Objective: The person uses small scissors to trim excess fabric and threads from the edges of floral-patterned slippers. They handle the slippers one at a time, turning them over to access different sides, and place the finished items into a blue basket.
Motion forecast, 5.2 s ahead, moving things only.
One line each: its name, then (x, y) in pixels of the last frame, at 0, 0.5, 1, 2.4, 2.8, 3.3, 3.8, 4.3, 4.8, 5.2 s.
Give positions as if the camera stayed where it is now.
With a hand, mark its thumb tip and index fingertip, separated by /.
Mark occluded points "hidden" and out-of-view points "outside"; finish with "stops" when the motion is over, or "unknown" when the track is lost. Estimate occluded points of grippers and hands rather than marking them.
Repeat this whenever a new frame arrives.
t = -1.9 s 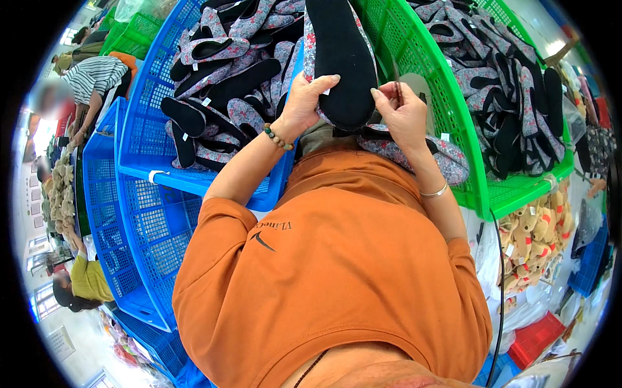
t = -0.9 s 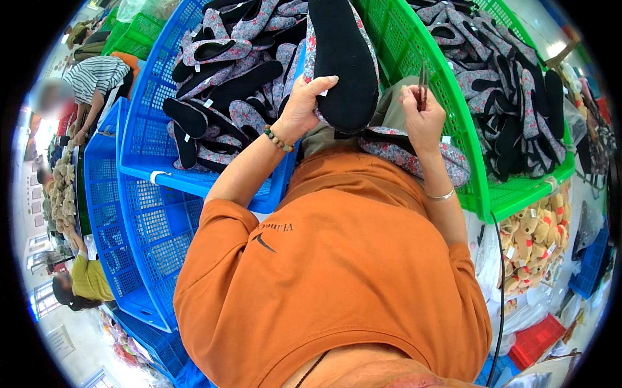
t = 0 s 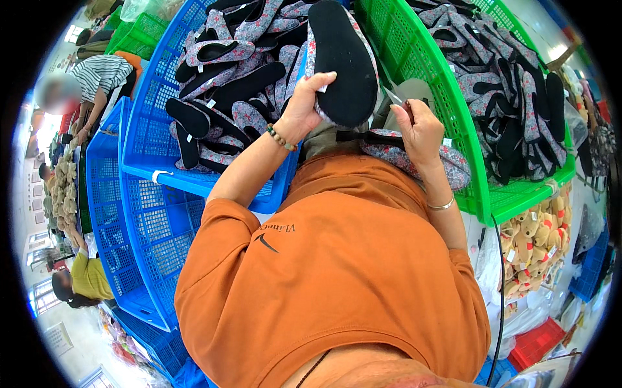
floral slipper with black sole: (342, 64) (345, 60) (355, 63) (240, 114) stops
small thread scissors: (398, 102) (384, 110) (380, 109) (379, 118) stops
left hand: (334, 76)/(345, 70) (333, 59)/(339, 51) (342, 62)/(349, 54) (321, 118)/(319, 98) (322, 127)/(318, 114) (320, 126)/(316, 116) (320, 125)/(317, 117) (319, 126)/(316, 118) (318, 126)/(315, 119) (246, 6)/outside
right hand: (393, 107)/(406, 110) (377, 118)/(398, 107) (373, 116)/(392, 106) (379, 122)/(394, 126) unknown

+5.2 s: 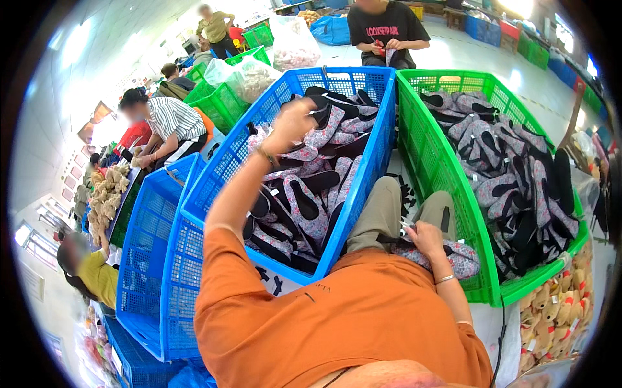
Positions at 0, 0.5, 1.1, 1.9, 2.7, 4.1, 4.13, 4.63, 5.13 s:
left hand: (317, 122)/(317, 106) (228, 33)/(222, 21) (344, 168)/(349, 160) (362, 220)/(363, 219) (363, 219)/(361, 219) (255, 60)/(247, 43) (252, 54)/(242, 37) (232, 32)/(227, 36) (296, 93)/(295, 92)

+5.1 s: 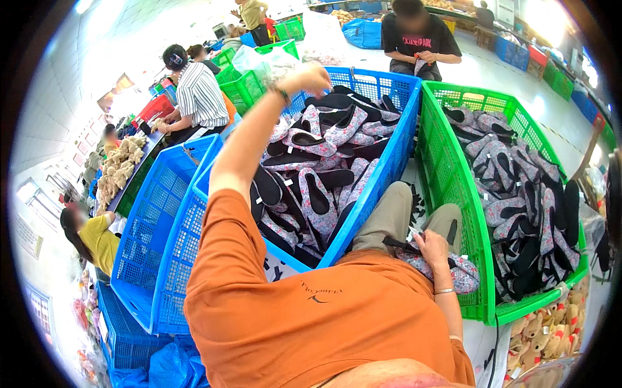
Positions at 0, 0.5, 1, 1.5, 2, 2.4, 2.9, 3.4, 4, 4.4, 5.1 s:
left hand: (328, 87)/(326, 86) (398, 253)/(405, 246) (399, 254)/(407, 247) (399, 253)/(407, 246) (397, 252)/(405, 246) (396, 250)/(404, 246) (397, 253)/(404, 247) (397, 252)/(403, 246) (397, 254)/(404, 247) (419, 102)/(412, 80) (399, 260)/(406, 255)

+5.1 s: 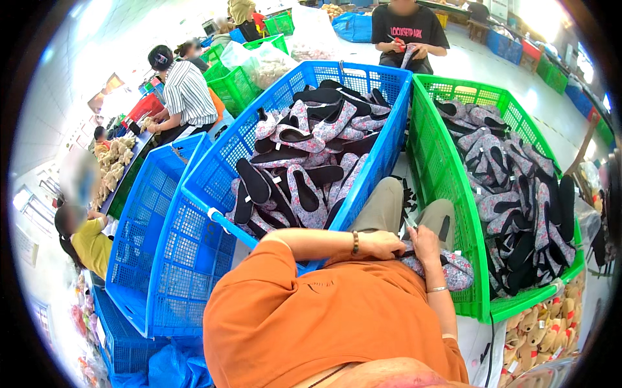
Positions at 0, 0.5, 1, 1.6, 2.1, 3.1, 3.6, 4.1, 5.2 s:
floral slipper with black sole: (432, 265) (431, 265) (434, 264) (395, 256) (384, 253) (391, 258) (405, 206) (406, 192) (401, 202)
small thread scissors: (410, 224) (410, 224) (414, 225) (418, 220) (404, 223) (405, 223) (415, 216) (427, 207) (452, 179)
left hand: (393, 258)/(399, 253) (391, 247)/(400, 243) (395, 247)/(396, 244) (384, 246)/(382, 234) (381, 87)/(375, 71) (385, 252)/(381, 248) (399, 203)/(400, 203) (402, 181)/(406, 183) (382, 195)/(388, 197)
right hand: (409, 228)/(420, 235) (410, 228)/(420, 234) (413, 224)/(421, 231) (419, 219)/(421, 228) (405, 227)/(411, 237) (408, 225)/(412, 234) (467, 217)/(457, 218) (416, 211)/(418, 216) (436, 182)/(447, 180)

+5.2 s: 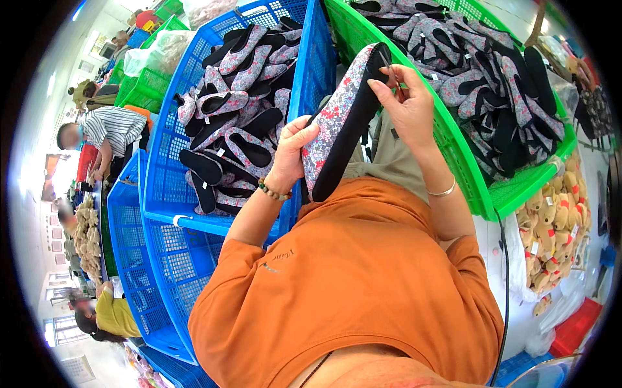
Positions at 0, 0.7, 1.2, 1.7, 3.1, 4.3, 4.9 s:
floral slipper with black sole: (343, 121) (309, 109) (329, 122) (335, 124) (326, 130) (329, 113) (365, 124)
small thread scissors: (392, 74) (394, 71) (382, 62) (401, 67) (385, 75) (401, 91) (402, 108)
left hand: (315, 123)/(324, 122) (287, 133)/(310, 123) (308, 125)/(337, 120) (333, 142)/(339, 113) (310, 148)/(327, 120) (328, 99)/(340, 93) (341, 106)/(347, 90)
right hand: (373, 83)/(386, 76) (378, 80)/(370, 74) (362, 77)/(362, 75) (384, 73)/(384, 80) (378, 90)/(387, 97) (376, 103)/(382, 84) (381, 104)/(387, 103)

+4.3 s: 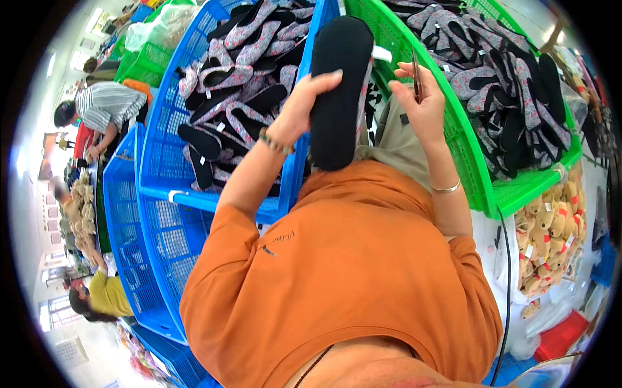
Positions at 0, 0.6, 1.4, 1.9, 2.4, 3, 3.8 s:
floral slipper with black sole: (340, 92) (377, 107) (370, 160) (360, 150) (356, 159) (359, 156) (367, 161)
small thread scissors: (417, 78) (416, 95) (393, 119) (380, 132) (374, 137) (401, 120) (396, 134)
left hand: (340, 77)/(353, 73) (354, 85)/(361, 70) (358, 148)/(374, 124) (359, 134)/(388, 112) (358, 144)/(370, 117) (356, 155)/(366, 138) (371, 159)/(375, 144)
right hand: (390, 87)/(398, 68) (395, 88)/(402, 88) (376, 171)/(380, 162) (379, 136)/(383, 140) (359, 160)/(367, 140) (379, 136)/(383, 125) (381, 140)/(391, 145)

